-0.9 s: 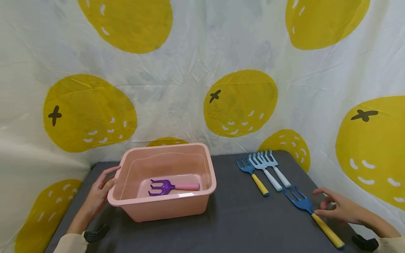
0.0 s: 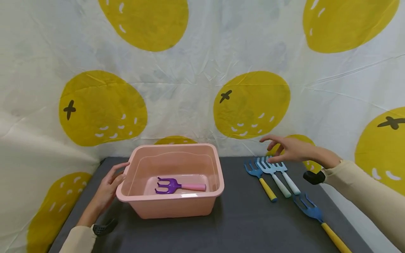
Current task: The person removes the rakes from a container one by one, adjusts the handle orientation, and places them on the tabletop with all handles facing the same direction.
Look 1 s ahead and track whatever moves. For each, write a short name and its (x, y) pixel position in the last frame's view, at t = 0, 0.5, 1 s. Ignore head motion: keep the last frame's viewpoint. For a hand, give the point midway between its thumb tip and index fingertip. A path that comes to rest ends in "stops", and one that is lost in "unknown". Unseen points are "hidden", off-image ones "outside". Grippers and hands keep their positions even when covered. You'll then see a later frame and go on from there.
right hand: (270, 152) (237, 139) (206, 142)

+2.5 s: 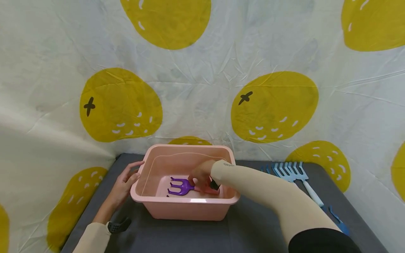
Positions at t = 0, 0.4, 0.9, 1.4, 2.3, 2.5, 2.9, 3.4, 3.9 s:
purple rake with pink handle: (193, 188) (193, 188) (192, 187) (200, 176) (217, 154) (226, 152) (246, 154) (272, 162) (296, 173)

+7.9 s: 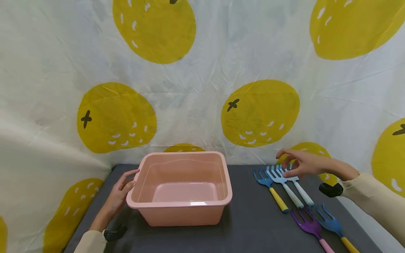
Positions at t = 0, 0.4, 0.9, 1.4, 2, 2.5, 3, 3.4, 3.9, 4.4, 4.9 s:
right hand: (286, 167) (263, 154) (233, 151) (200, 163) (185, 192) (192, 205) (191, 209) (196, 209) (195, 203) (192, 205) (191, 181)

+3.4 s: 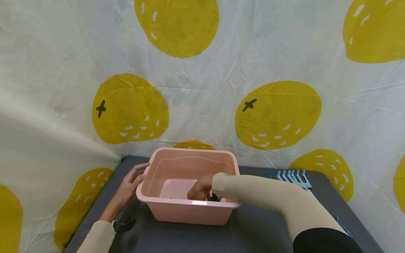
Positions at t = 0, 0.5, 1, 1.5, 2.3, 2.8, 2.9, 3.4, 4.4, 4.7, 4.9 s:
purple rake with pink handle: hidden hidden hidden (192, 176) (226, 150) (253, 155) (259, 158) (279, 176) (308, 233) (310, 243) (311, 245)
right hand: (204, 210) (204, 204) (201, 206) (201, 181) (235, 157) (261, 163) (266, 165) (287, 184) (317, 246) outside outside

